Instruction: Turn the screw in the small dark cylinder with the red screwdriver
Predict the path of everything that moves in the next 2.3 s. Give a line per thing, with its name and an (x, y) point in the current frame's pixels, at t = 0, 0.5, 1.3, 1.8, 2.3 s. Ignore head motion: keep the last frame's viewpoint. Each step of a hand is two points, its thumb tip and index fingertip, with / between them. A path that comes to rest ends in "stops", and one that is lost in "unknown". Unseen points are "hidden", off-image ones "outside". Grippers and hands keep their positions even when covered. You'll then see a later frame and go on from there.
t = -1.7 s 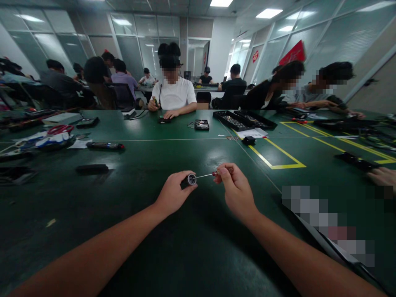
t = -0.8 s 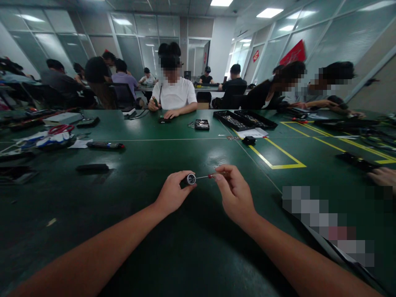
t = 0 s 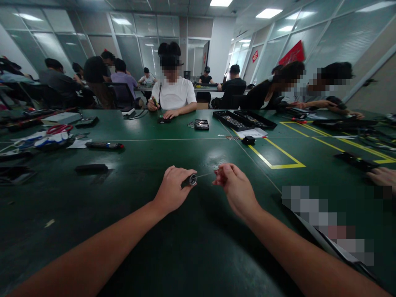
small round black insert: hidden hidden (192, 180) (194, 182) (200, 188)

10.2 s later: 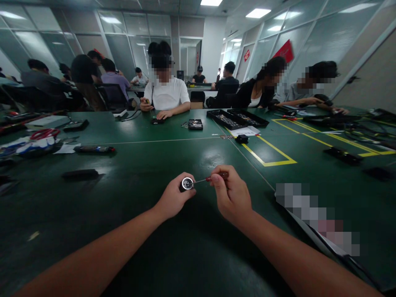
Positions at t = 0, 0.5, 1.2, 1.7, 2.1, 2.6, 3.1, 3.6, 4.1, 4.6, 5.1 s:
left hand: (195, 192)/(194, 185) (194, 193)/(194, 187) (193, 191)/(192, 185) (192, 190)/(192, 186) (192, 189)/(191, 185) (192, 190)/(192, 186) (192, 191)/(193, 187) (192, 190)/(192, 186) (185, 182)/(188, 180) (188, 184)/(189, 181) (189, 185)/(189, 182)
right hand: (213, 175)/(211, 176) (216, 168)/(213, 172) (216, 167)/(214, 172) (216, 175)/(208, 180) (215, 175)/(208, 172) (213, 176)/(207, 170) (213, 179)/(205, 177) (211, 176)/(207, 172) (216, 163)/(214, 171) (214, 166)/(210, 170) (214, 168)/(207, 172)

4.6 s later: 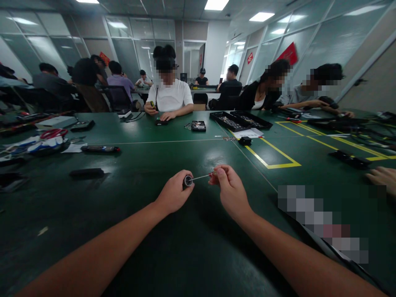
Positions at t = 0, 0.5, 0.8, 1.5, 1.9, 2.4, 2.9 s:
left hand: (192, 184)/(192, 181) (192, 185)/(192, 183) (192, 184)/(192, 182) (188, 184)/(190, 183) (188, 186)/(191, 185) (183, 185)/(186, 182) (183, 183)/(188, 179)

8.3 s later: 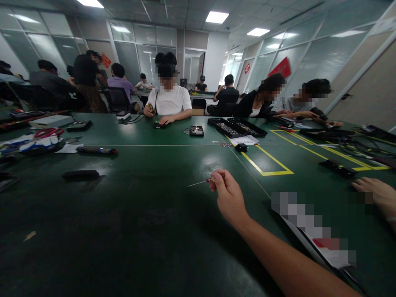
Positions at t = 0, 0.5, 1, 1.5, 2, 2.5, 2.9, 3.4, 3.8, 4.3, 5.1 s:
red screwdriver: (209, 181) (210, 181) (209, 183) (218, 181) (210, 182) (206, 184) (205, 189) (204, 188) (203, 188) (208, 182) (206, 180)
small dark cylinder: hidden hidden (61, 169) (176, 183) (181, 190) (181, 189) (182, 191) (182, 191) (182, 192) (182, 188) (181, 186)
right hand: (215, 173)/(211, 178) (216, 173)/(210, 178) (212, 173)/(209, 178) (222, 168)/(219, 177) (217, 175)/(213, 177) (210, 181)/(207, 180) (209, 185)/(203, 187) (209, 183)/(203, 186) (207, 185)/(202, 186) (215, 175)/(211, 178) (213, 175)/(209, 176)

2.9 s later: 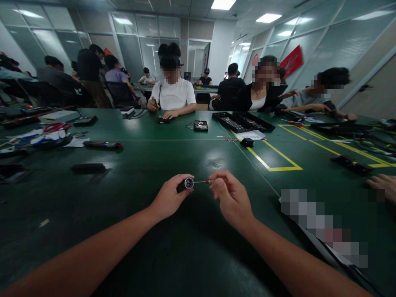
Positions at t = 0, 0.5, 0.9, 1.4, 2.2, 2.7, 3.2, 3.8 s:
red screwdriver: (209, 182) (208, 182) (208, 182) (212, 176) (211, 174) (212, 174) (211, 177) (209, 178)
right hand: (213, 179)/(208, 181) (214, 177)/(207, 180) (211, 179)/(207, 179) (220, 168)/(215, 172) (218, 169)/(213, 170) (219, 169)/(215, 170) (216, 170)/(213, 174) (215, 174)/(211, 171)

